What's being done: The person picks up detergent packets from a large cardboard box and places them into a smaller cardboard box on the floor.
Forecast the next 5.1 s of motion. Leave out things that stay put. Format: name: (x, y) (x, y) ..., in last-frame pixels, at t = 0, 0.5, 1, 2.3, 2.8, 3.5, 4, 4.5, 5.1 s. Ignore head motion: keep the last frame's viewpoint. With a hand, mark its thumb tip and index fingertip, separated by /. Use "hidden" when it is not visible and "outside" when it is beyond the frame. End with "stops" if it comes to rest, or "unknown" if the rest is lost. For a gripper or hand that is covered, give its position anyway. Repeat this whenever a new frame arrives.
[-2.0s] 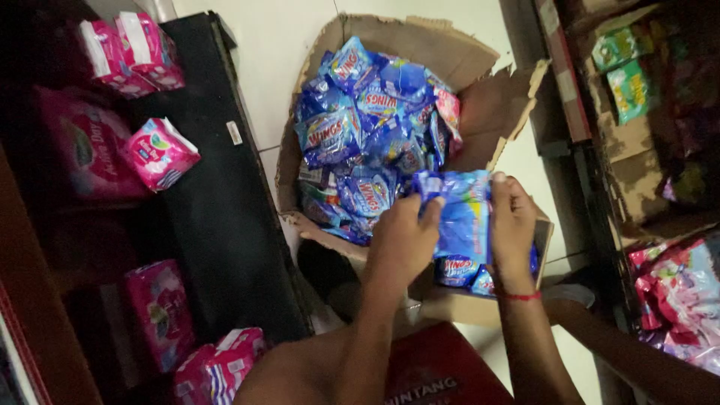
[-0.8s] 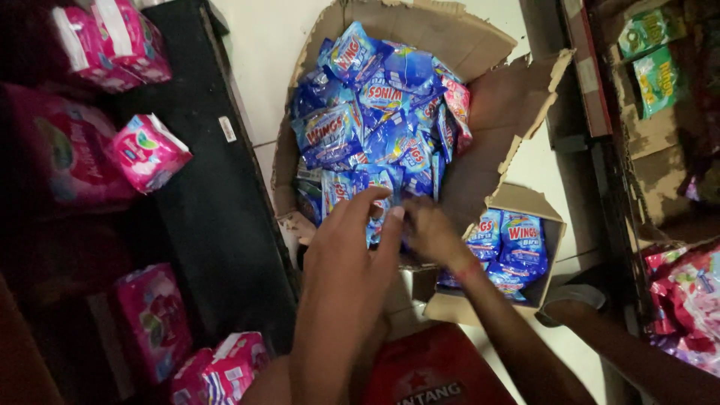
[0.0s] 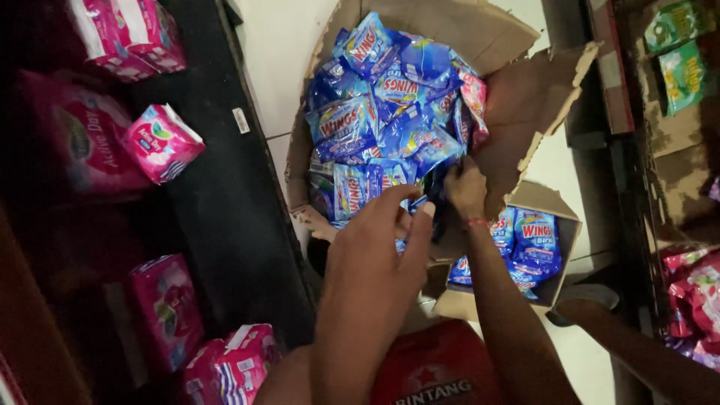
blue Wings detergent packet: (441, 180) (454, 196) hidden hidden hidden hidden hidden hidden hidden
blue Wings detergent packet: hidden hidden hidden hidden (448, 104) (453, 137) (315, 194) stops
blue Wings detergent packet strip: hidden hidden hidden hidden hidden hidden (434, 125) (444, 128) (465, 185)
left hand: (425, 209)/(413, 194) (484, 212)/(429, 174) (408, 178)/(350, 136) (381, 203)/(359, 176) (393, 194)/(376, 174) (400, 201)/(385, 174) (409, 203)/(397, 177) (410, 211)/(401, 184) (410, 207)/(398, 185)
right hand: (452, 164)/(455, 161) (473, 223)/(464, 211) (450, 165)/(442, 162) (419, 217)/(409, 202) (449, 121)/(464, 94) (474, 148)/(466, 141) (427, 135)/(454, 106) (468, 124)/(465, 111) (458, 206)/(453, 191)

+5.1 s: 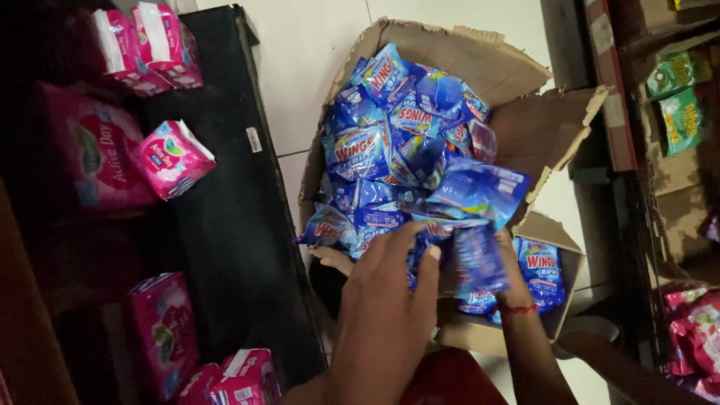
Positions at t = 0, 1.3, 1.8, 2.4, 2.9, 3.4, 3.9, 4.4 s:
blue Wings detergent packet strip: (472, 214) (384, 217) stops
blue Wings detergent packet: hidden hidden (470, 98) (468, 92) (531, 147) (502, 189) (450, 193) hidden
blue Wings detergent packet: hidden hidden hidden hidden hidden hidden (444, 68) (447, 169)
left hand: (432, 252)/(417, 227) (431, 251)/(417, 225) (454, 248)/(440, 224) (490, 247)/(476, 223) (493, 241)/(476, 220) (500, 208)/(462, 185) (461, 208)/(445, 248) (460, 210)/(439, 250)
right hand: (465, 234)/(461, 219) (461, 153)/(458, 135) (486, 145)/(483, 141) (479, 101)/(483, 95) (563, 151)/(551, 151) (526, 180)/(502, 187) (420, 104)/(445, 54) (466, 163)/(455, 158)

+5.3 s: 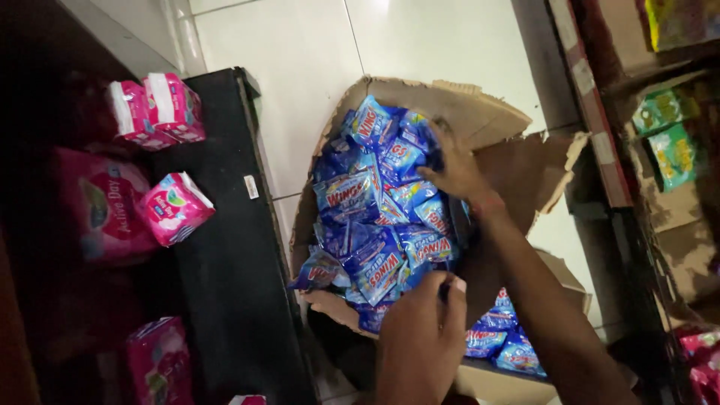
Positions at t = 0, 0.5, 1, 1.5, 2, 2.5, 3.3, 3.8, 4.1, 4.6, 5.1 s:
blue Wings detergent packet: (422, 133) (474, 142) (450, 213) hidden hidden hidden hidden hidden hidden hidden hidden
left hand: (459, 283)/(452, 284) (454, 283)/(447, 277) (456, 281)/(450, 278) (449, 285)/(442, 284) (444, 286)/(439, 280) (446, 294)/(437, 288) (446, 293)/(441, 296) (446, 292)/(439, 292) (448, 295)/(441, 297) (449, 296)/(441, 295) (447, 292)/(439, 290)
right hand: (421, 166)/(430, 124) (485, 153)/(497, 139) (427, 157)/(431, 137) (457, 148)/(481, 124) (430, 170)/(419, 152) (379, 171)/(392, 102) (384, 161)/(382, 132) (387, 207)/(379, 190) (380, 158)/(386, 147) (376, 206)/(376, 179) (354, 157)/(364, 109)

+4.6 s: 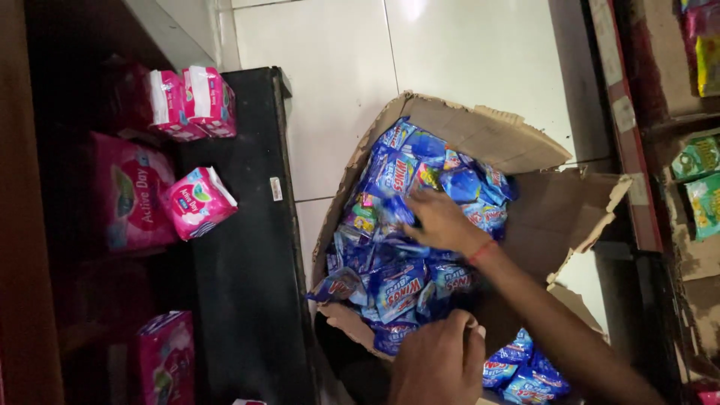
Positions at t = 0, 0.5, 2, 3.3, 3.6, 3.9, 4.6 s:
small cardboard box filled with blue packets: (533, 360) (533, 360) (560, 369) outside outside outside outside
left hand: (482, 331)/(471, 328) (479, 327)/(469, 322) outside/(484, 402) unknown
right hand: (403, 224)/(405, 195) (383, 170)/(399, 123) (600, 402)/outside outside outside outside outside

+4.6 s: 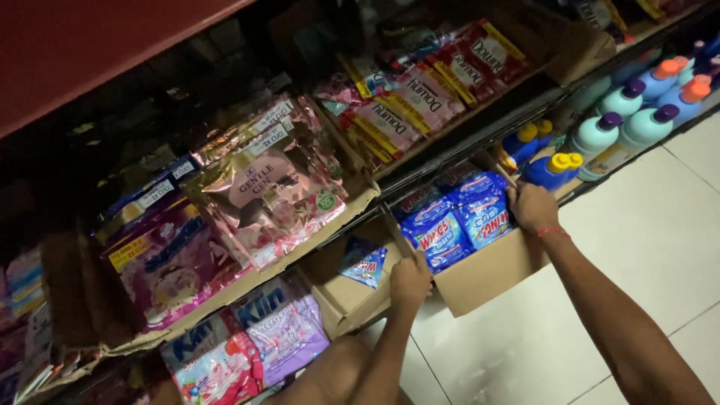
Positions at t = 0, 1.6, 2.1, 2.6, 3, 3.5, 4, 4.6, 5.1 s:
small cardboard box filled with blue packets: (467, 231) (492, 203) (459, 241) outside hidden hidden hidden hidden hidden
small, nearly empty cardboard box: (354, 273) hidden hidden hidden outside outside outside stops
blue Wings detergent packet: (363, 262) (363, 262) (363, 262) (363, 262) (363, 262) (363, 262) outside outside outside
right hand: (508, 189)/(515, 193) (505, 225)/(505, 233) (481, 264)/(480, 269) outside outside outside outside outside outside

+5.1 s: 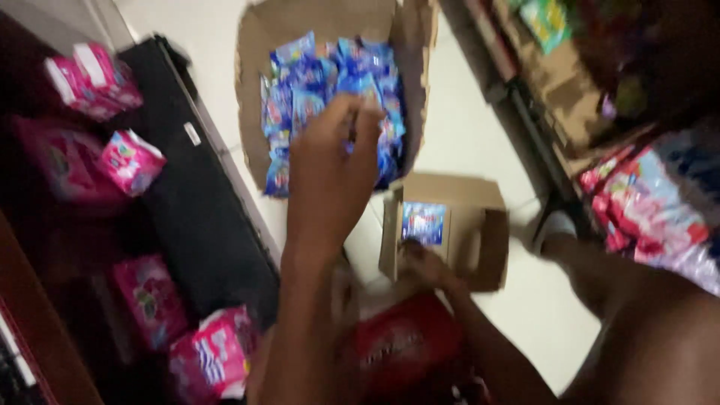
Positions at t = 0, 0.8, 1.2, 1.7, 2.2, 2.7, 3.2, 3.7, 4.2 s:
blue Wings detergent packet: (423, 223) (432, 198) (432, 198) (432, 198) (432, 198) (432, 198) (432, 198) (432, 198) hidden
blue Wings detergent packet: hidden hidden hidden (430, 155) (512, 170) (496, 189) (426, 214) (433, 218) (433, 218)
blue Wings detergent packet: hidden hidden hidden hidden hidden hidden hidden (370, 150) (464, 167)
left hand: (372, 108)/(375, 113) (255, 57)/(286, 59) (310, 39)/(331, 44) (446, 89)/(412, 113) (498, 116)/(488, 126) (538, 99)/(516, 75) (390, 37)/(387, 41) (320, 27)/(329, 34) (478, 108)/(436, 121)
right hand: (401, 253)/(404, 248) (408, 163)/(404, 165) (386, 136)/(380, 136) (453, 139)/(438, 127) (527, 156)/(512, 139) (502, 175)/(506, 169) (448, 215)/(449, 211) (358, 170)/(360, 165) (499, 156)/(481, 148)

